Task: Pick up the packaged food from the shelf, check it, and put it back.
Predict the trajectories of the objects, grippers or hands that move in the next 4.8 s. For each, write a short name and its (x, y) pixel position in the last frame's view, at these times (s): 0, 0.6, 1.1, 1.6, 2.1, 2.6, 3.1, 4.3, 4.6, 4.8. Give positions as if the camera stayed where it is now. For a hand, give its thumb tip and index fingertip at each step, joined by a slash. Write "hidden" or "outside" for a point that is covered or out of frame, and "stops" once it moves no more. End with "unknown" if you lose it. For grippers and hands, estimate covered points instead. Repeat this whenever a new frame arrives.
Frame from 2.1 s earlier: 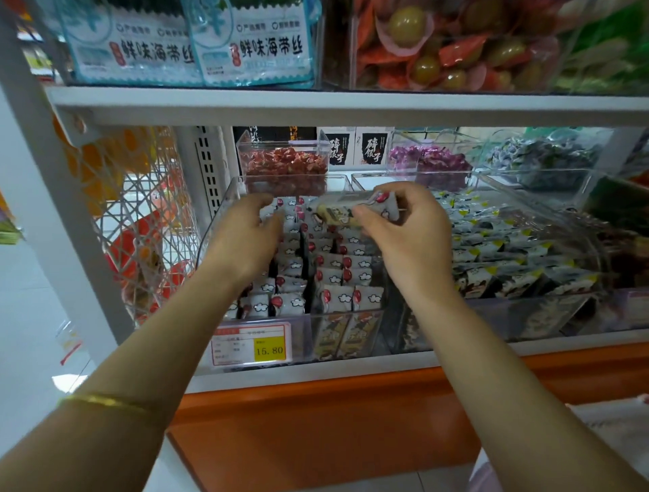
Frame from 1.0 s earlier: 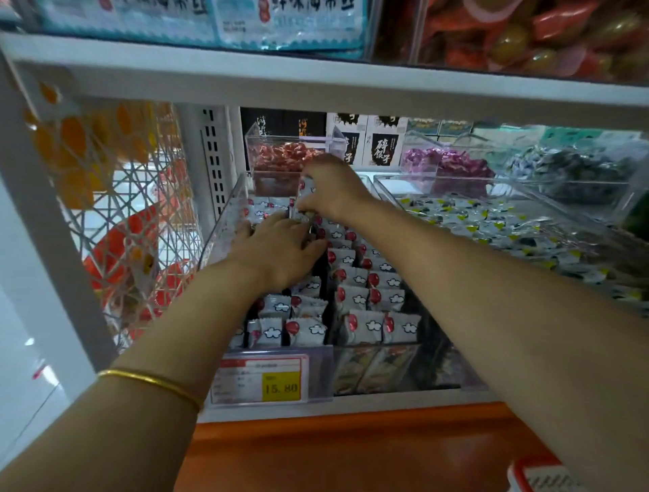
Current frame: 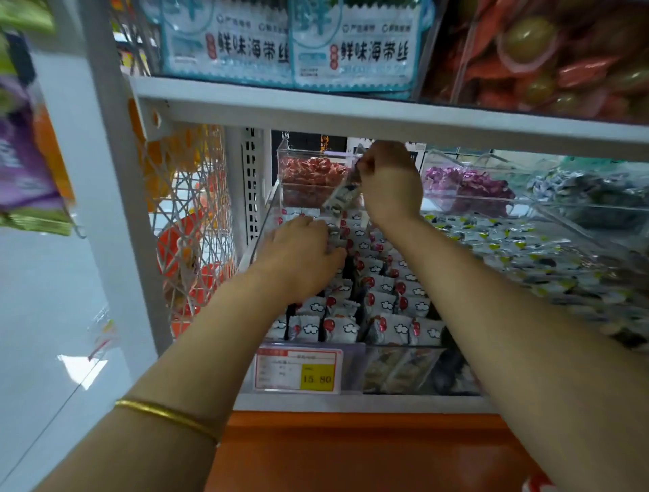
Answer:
cartoon-printed snack bar packet: (345, 191) (414, 271) (395, 264) (405, 272) (417, 293) (419, 313) (407, 303) (411, 320) (417, 318) (416, 310)
left hand: (344, 244)/(323, 240) (365, 263)/(374, 274) (330, 247)/(338, 262) (367, 252)/(357, 265) (389, 291)/(390, 247) (405, 293)/(391, 304) (375, 266)/(382, 294) (401, 326)/(409, 302) (388, 310)/(407, 289) (380, 294)/(401, 283)
right hand: (371, 155)/(368, 154) (477, 258)/(469, 262) (464, 275)/(456, 274) (451, 268)/(455, 252) (441, 269)/(443, 270) (436, 277)/(440, 297) (435, 278)/(428, 292) (424, 281)/(432, 292) (440, 284)/(441, 306) (443, 277)/(432, 297)

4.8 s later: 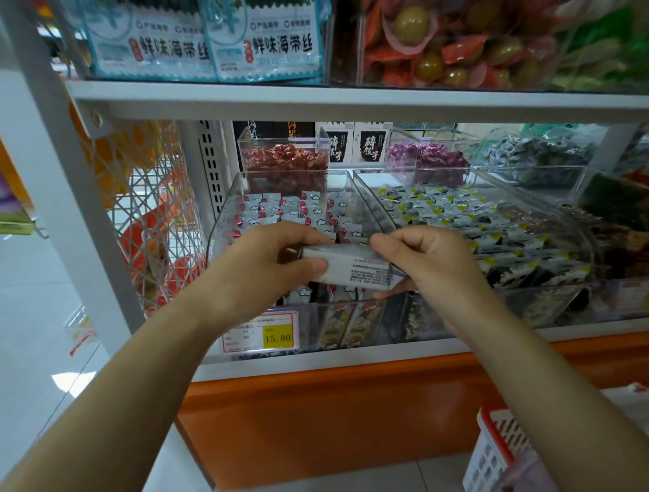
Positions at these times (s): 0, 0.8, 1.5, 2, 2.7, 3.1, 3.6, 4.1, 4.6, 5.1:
cartoon-printed snack bar packet: (352, 267) (346, 179) (320, 165) (293, 183) hidden hidden hidden hidden hidden hidden
cartoon-printed snack bar packet: (338, 318) (338, 318) (338, 318) (338, 318) (338, 318) (338, 318) (347, 273) (378, 239) (349, 229) (345, 226)
left hand: (321, 257)/(338, 246) (300, 201)/(290, 210) (306, 212)/(301, 213) (309, 221)/(299, 211) (295, 247)/(311, 209) (325, 267)/(328, 243) (310, 278)/(309, 253) (326, 229)/(336, 256) (292, 215)/(311, 236) (286, 218)/(293, 227)
right hand: (372, 236)/(365, 254) (344, 170)/(358, 169) (314, 157)/(328, 153) (286, 180)/(291, 168) (318, 177)/(308, 174) (335, 260)/(329, 254) (352, 232)/(353, 239) (425, 210)/(417, 222) (410, 216)/(388, 229) (397, 229)/(400, 236)

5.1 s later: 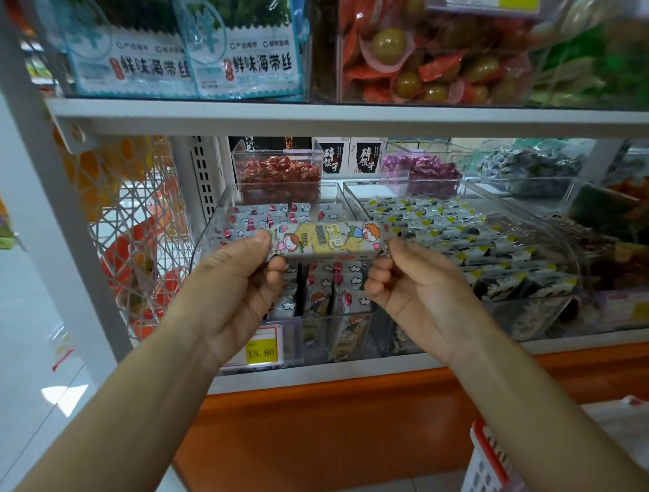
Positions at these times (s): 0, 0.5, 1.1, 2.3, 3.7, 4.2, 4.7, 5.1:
cartoon-printed snack bar packet: (329, 239) (342, 250) (355, 274) (339, 267) (321, 325) (321, 325) hidden hidden
cartoon-printed snack bar packet: hidden hidden hidden hidden hidden (325, 247) (316, 244) (313, 240)
left hand: (269, 231)/(275, 240) (297, 246)/(311, 232) (323, 273)/(328, 243) (303, 255)/(308, 233) (285, 281)/(290, 247) (287, 255)/(286, 224) (276, 230)/(286, 246) (261, 230)/(262, 235)
right hand: (381, 242)/(383, 249) (383, 244)/(372, 236) (383, 251)/(380, 267) (376, 246)/(365, 266) (309, 252)/(300, 249) (349, 204)/(351, 207) (365, 235)/(359, 241) (367, 235)/(361, 235)

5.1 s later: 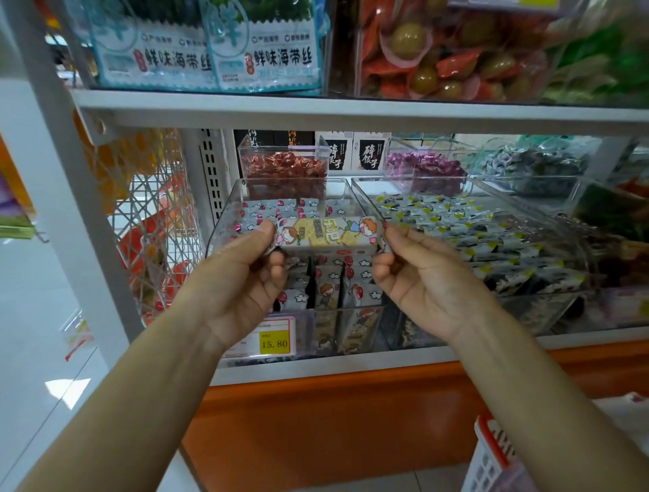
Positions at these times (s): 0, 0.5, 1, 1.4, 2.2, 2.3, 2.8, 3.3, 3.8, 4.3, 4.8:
cartoon-printed snack bar packet: (328, 233) (345, 245) (354, 264) (348, 267) (381, 228) (387, 230) (381, 237) (340, 257) hidden hidden hidden
left hand: (277, 223)/(277, 228) (300, 237)/(313, 228) (323, 248)/(327, 240) (321, 239)/(321, 252) (310, 232)/(311, 222) (322, 258)/(321, 237) (336, 286)/(327, 277) (322, 284)/(320, 284) (295, 269)/(309, 234) (293, 256)/(307, 230) (304, 233)/(308, 217)
right hand: (381, 229)/(375, 229) (379, 236)/(373, 224) (376, 235)/(374, 251) (366, 237)/(367, 241) (400, 219)/(412, 205) (403, 218)/(417, 207) (386, 222)/(405, 215) (315, 262)/(329, 227) (321, 261)/(322, 268) (323, 248)/(323, 242) (402, 217)/(400, 220)

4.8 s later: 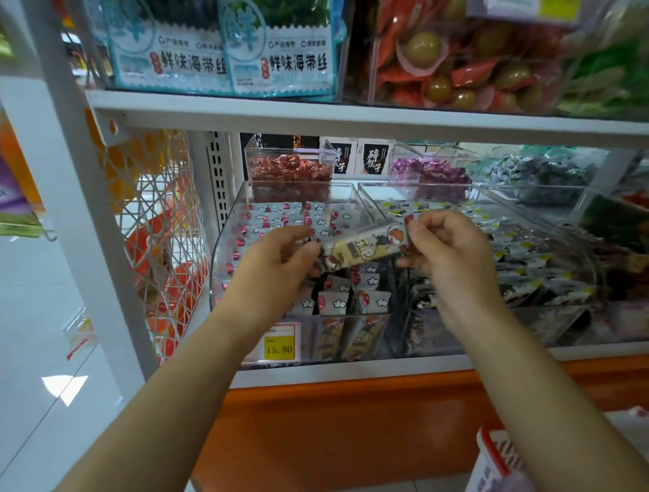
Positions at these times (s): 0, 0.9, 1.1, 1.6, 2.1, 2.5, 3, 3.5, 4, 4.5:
cartoon-printed snack bar packet: (363, 246) (351, 247) (353, 252) (363, 263) (363, 283) (360, 278) (357, 274) (364, 230) (345, 242) hidden
left hand: (312, 238)/(316, 222) (299, 229)/(306, 238) (312, 227)/(317, 229) (336, 254)/(337, 236) (342, 259)/(330, 280) (343, 259)/(336, 262) (337, 256)/(348, 244) (319, 225)/(304, 209) (314, 270)/(317, 275) (290, 252)/(300, 254)
right hand: (411, 224)/(409, 228) (403, 241)/(395, 245) (391, 245)/(389, 239) (386, 245)/(385, 248) (383, 252)/(382, 262) (379, 252)/(376, 262) (388, 265)/(380, 277) (382, 233)/(388, 206) (324, 244)/(338, 212) (342, 250)/(312, 251)

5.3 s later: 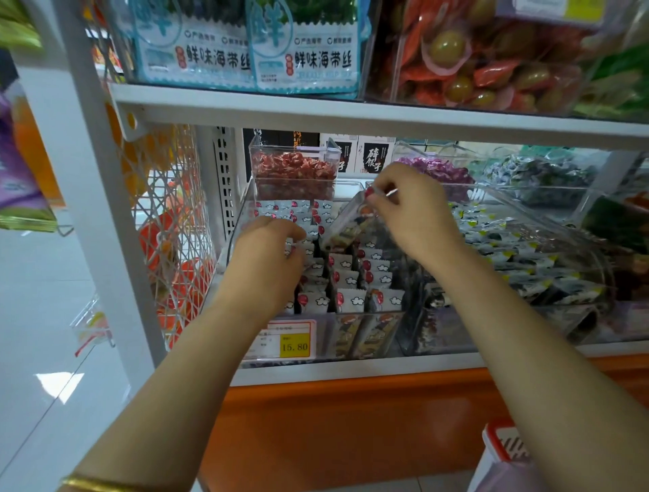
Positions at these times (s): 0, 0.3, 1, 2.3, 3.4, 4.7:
cartoon-printed snack bar packet: (347, 220) (375, 236) (365, 239) (380, 272) (401, 220) hidden
left hand: (297, 236)/(302, 218) (322, 236)/(320, 218) (312, 233)/(317, 233) (357, 255)/(359, 250) (337, 211)/(332, 203) (335, 283)/(332, 270)
right hand: (367, 190)/(368, 192) (420, 217)/(421, 223) (411, 255)/(407, 239) (400, 242)/(395, 262) (419, 209)/(421, 213) (331, 247)/(334, 255)

